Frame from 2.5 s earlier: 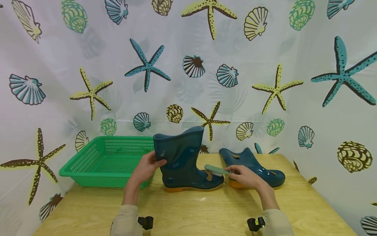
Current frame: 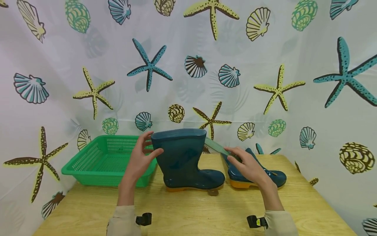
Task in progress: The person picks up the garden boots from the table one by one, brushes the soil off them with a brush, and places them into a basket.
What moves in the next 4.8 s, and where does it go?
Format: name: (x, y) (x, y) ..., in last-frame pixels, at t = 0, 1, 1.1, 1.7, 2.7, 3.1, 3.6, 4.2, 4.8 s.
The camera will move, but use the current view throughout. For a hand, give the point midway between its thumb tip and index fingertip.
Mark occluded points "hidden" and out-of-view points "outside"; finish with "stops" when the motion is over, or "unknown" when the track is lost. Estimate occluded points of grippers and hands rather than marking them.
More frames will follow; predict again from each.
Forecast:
blue rubber garden boot: (183, 164) (186, 168) (186, 168) (187, 169) (187, 170) (186, 170) (184, 167) (188, 169) (190, 168)
pale green scrub brush: (220, 149) (221, 150) (221, 150) (218, 153) (209, 159) (210, 158) (216, 155) (219, 154) (223, 157)
flat brown soil clump: hidden hidden hidden hidden hidden hidden hidden (194, 136) (198, 146)
left hand: (161, 139) (192, 151) (192, 152) (193, 150) (190, 149) (187, 148) (183, 143) stops
right hand: (224, 151) (225, 152) (225, 152) (223, 154) (215, 160) (215, 159) (221, 156) (224, 155) (228, 157)

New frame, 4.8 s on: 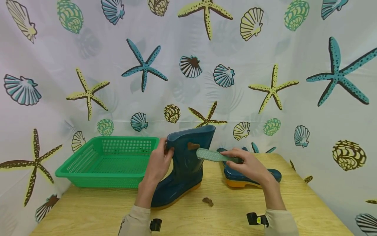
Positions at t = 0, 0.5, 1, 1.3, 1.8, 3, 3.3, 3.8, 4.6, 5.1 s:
pale green scrub brush: (218, 157) (219, 154) (220, 151) (221, 148) (220, 145) (212, 151) (211, 151) (217, 145) (210, 151) (210, 152)
left hand: (175, 143) (177, 142) (177, 143) (177, 143) (179, 144) (181, 147) (180, 148) (180, 147) (177, 152) (178, 152)
right hand: (223, 157) (225, 155) (226, 152) (226, 149) (225, 147) (217, 152) (218, 153) (223, 148) (216, 152) (217, 154)

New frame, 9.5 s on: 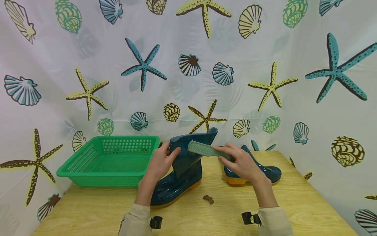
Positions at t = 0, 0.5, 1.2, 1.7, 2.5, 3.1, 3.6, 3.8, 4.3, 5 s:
pale green scrub brush: (210, 151) (212, 149) (208, 152) (212, 147) (211, 153) (211, 151) (210, 154) (218, 148) (210, 153) (216, 149)

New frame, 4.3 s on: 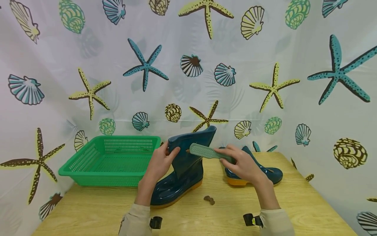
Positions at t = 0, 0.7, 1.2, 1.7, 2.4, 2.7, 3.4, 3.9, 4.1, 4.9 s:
pale green scrub brush: (211, 153) (218, 149) (209, 156) (216, 148) (210, 158) (211, 155) (215, 148) (217, 149) (215, 152) (217, 149)
flat brown soil clump: (188, 151) (193, 152) (193, 152) (194, 152) hidden hidden (196, 150) (196, 151) (192, 148) (194, 189)

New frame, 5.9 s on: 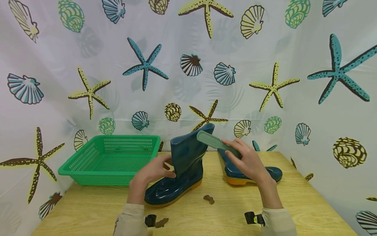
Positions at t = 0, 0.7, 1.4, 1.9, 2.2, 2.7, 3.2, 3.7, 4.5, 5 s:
blue rubber garden boot: (187, 167) (186, 166) (185, 166) (186, 165) (187, 164) (190, 159) (190, 151) (187, 144) (158, 129) (130, 125)
left hand: (180, 165) (180, 166) (179, 166) (179, 166) (179, 164) (182, 158) (180, 151) (178, 145) (147, 128) (121, 124)

